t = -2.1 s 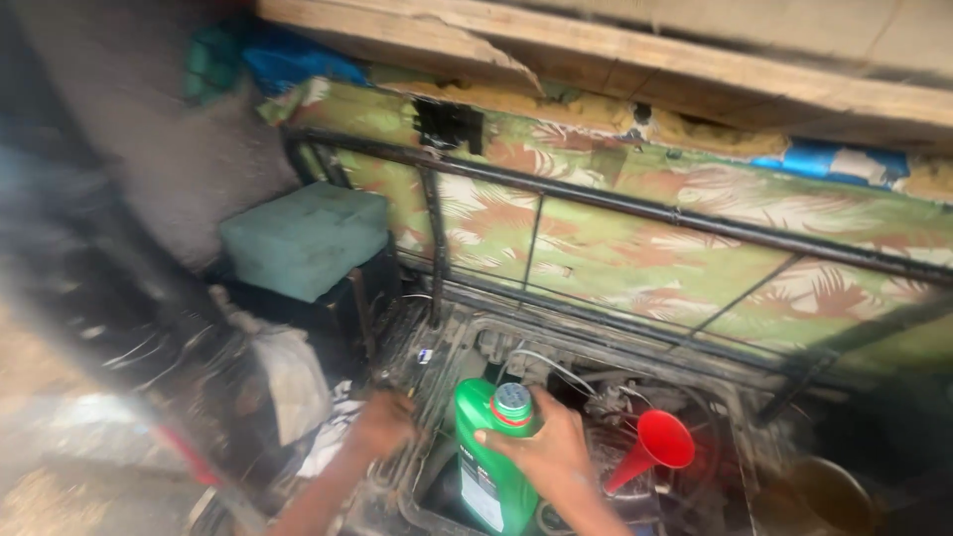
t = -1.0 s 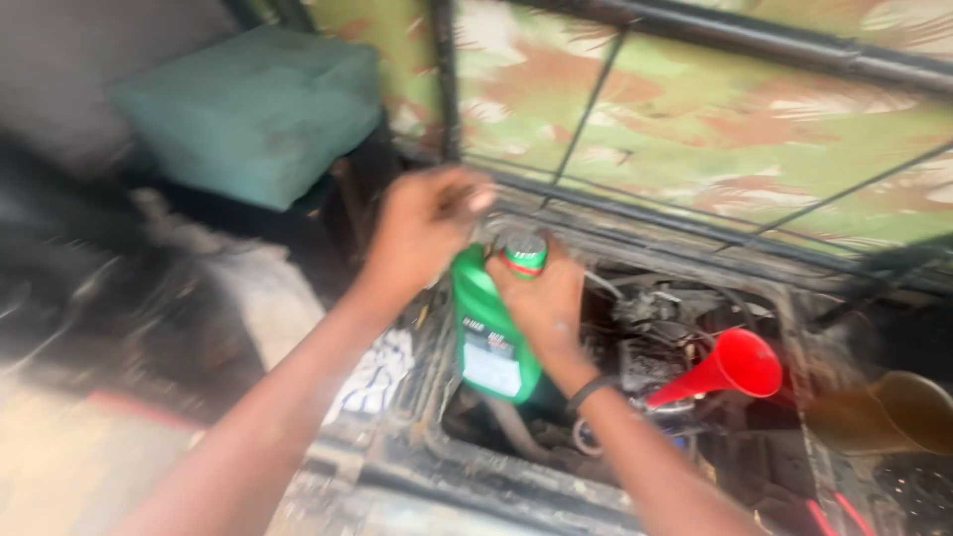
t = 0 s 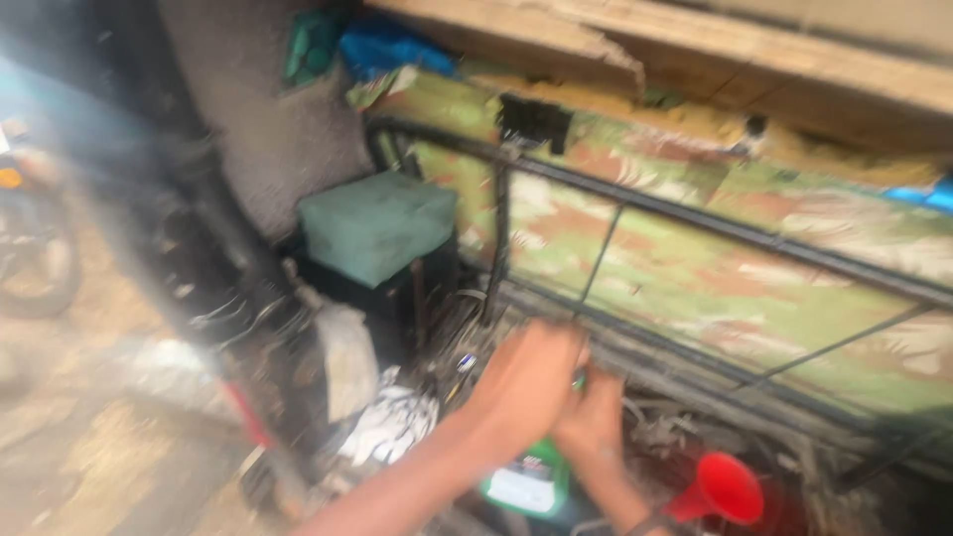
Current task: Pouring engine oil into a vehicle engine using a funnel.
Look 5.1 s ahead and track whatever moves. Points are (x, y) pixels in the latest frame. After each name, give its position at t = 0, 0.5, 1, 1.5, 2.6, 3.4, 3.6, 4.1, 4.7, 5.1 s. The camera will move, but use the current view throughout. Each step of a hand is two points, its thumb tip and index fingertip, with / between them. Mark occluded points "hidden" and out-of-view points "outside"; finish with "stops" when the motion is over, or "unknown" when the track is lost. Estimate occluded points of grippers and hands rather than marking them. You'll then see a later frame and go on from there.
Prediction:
green engine oil bottle: (530, 465) (542, 467) (549, 487) (562, 495) (606, 500) (595, 500) (594, 505) (591, 512) (637, 514) (637, 512)
small thin metal tool: (487, 297) (457, 334) (578, 408) hidden hidden hidden hidden hidden hidden hidden
left hand: (564, 364)/(566, 357) (464, 335)/(464, 328) (583, 415)/(570, 400) (593, 429)/(581, 419) (654, 366)/(657, 355) (609, 402)/(598, 409) (595, 407)/(576, 407) (613, 410)/(596, 416) (633, 425)/(637, 392) (618, 439)/(612, 422)
right hand: (535, 386)/(559, 372) (544, 395)/(561, 395) (540, 417)/(566, 410) (558, 429)/(577, 412) (599, 409)/(610, 401) (590, 438)/(609, 420) (588, 437)/(608, 419) (579, 441)/(602, 417) (630, 424)/(653, 424) (633, 425)/(659, 416)

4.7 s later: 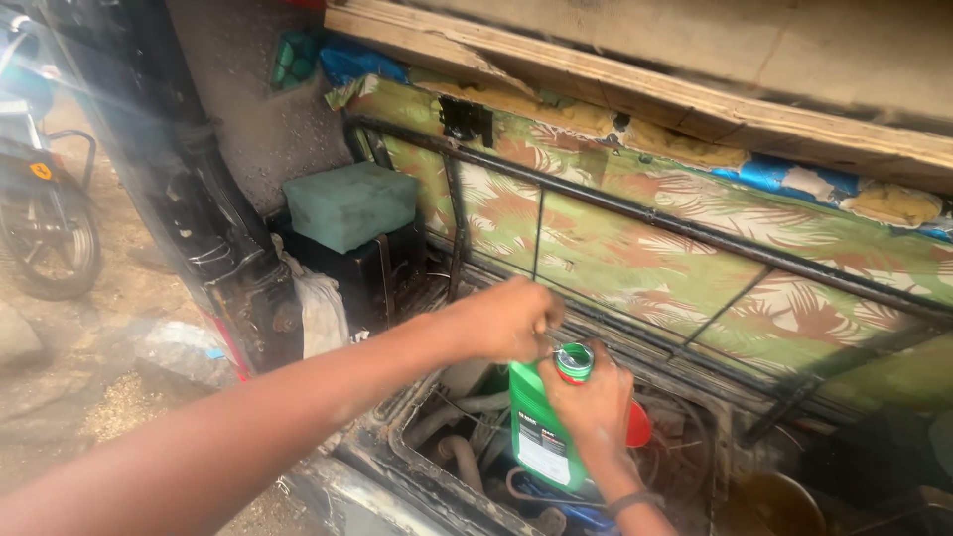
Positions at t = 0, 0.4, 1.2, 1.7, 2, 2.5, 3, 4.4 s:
green engine oil bottle: (548, 424) (550, 425) (539, 416) (537, 415) (536, 420) (532, 415) (523, 407) (509, 344)
left hand: (544, 347)/(551, 323) (533, 362)/(532, 349) (541, 342)/(546, 340) (539, 356)/(560, 347) (544, 346)/(541, 346) (537, 360)/(554, 348) (523, 341)/(523, 326) (538, 339)/(468, 262)
right hand: (545, 350)/(569, 354) (550, 353)/(576, 349) (539, 351)/(561, 347) (535, 354)/(565, 335) (527, 356)/(555, 339) (527, 354)/(554, 339) (522, 336)/(554, 313) (526, 269)/(557, 269)

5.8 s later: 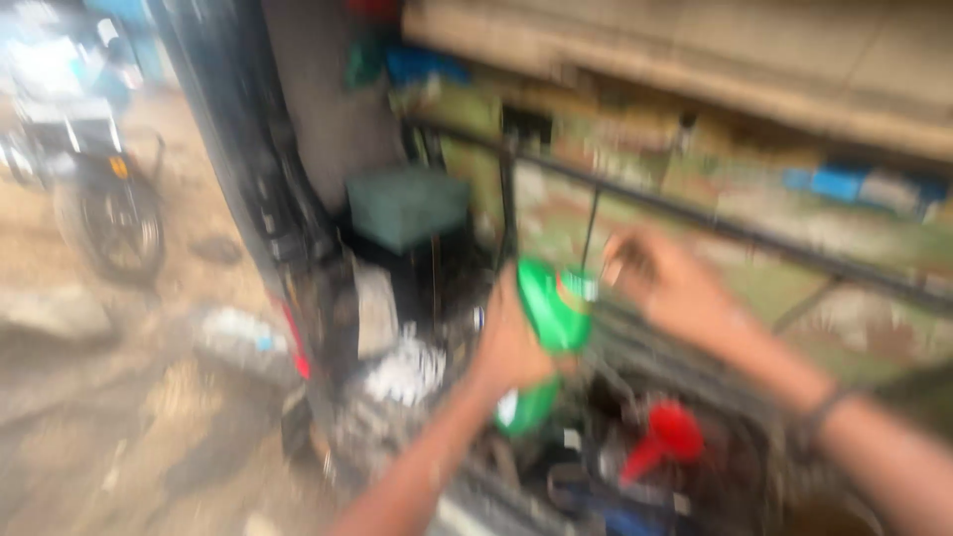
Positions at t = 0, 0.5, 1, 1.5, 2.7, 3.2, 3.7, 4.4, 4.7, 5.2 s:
green engine oil bottle: (542, 339) (527, 345) (522, 345) (528, 358) (584, 412) (591, 426) (576, 411) (572, 391) (570, 385) (570, 380)
red plastic funnel: (666, 438) (666, 438) (666, 438) (666, 438) (666, 449) (675, 469) (676, 448) stops
left hand: (572, 359)/(510, 260) (558, 357)/(491, 266) (551, 368)/(474, 277) (554, 381)/(486, 287) (622, 447)/(587, 351) (620, 461)/(612, 369) (603, 443)/(624, 361) (595, 421)/(632, 350) (592, 417)/(635, 347) (592, 415)/(640, 345)
right hand: (609, 273)/(608, 259) (573, 295)/(576, 280) (581, 279)/(578, 279) (578, 311)/(577, 312) (654, 476)/(641, 417) (658, 452)/(650, 426) (689, 408)/(666, 408) (717, 407)/(673, 407) (733, 408)/(673, 410) (736, 411)/(674, 416)

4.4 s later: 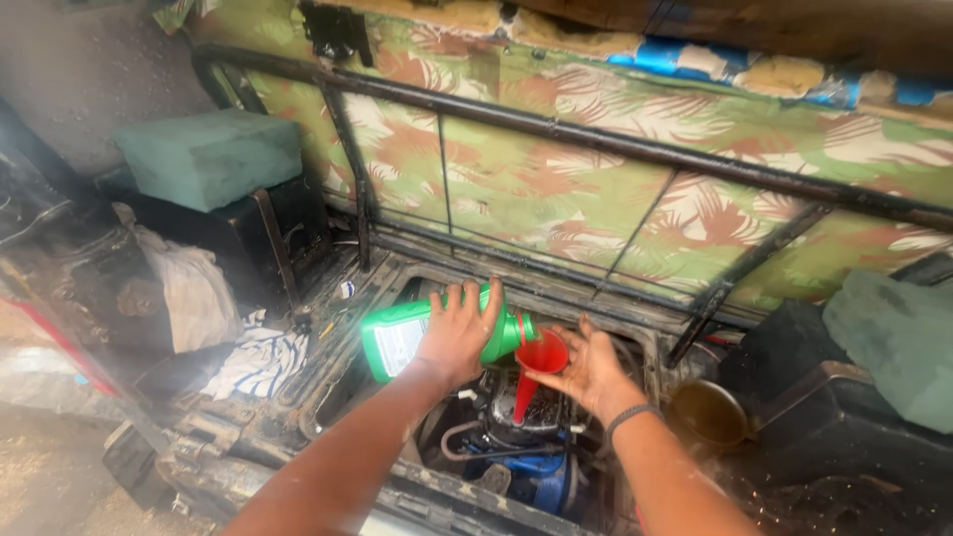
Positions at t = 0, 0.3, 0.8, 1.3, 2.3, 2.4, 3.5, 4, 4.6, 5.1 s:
green engine oil bottle: (441, 333) (437, 327) (435, 321) (435, 315) (430, 308) (430, 306) (437, 309) (435, 313) (436, 314) (440, 321)
left hand: (471, 359)/(493, 276) (467, 356)/(495, 271) (465, 354)/(498, 268) (464, 345)/(497, 262) (457, 332)/(498, 261) (456, 335)/(500, 263) (467, 330)/(508, 266) (460, 343)/(506, 272) (466, 335)/(508, 276) (470, 343)/(511, 283)
right hand: (586, 316)/(550, 328) (599, 313)/(551, 330) (602, 316)/(552, 336) (606, 308)/(556, 333) (566, 309)/(554, 328) (565, 311)/(554, 331) (575, 313)/(548, 332) (585, 319)/(550, 337) (564, 364)/(556, 346) (566, 366)/(565, 357)

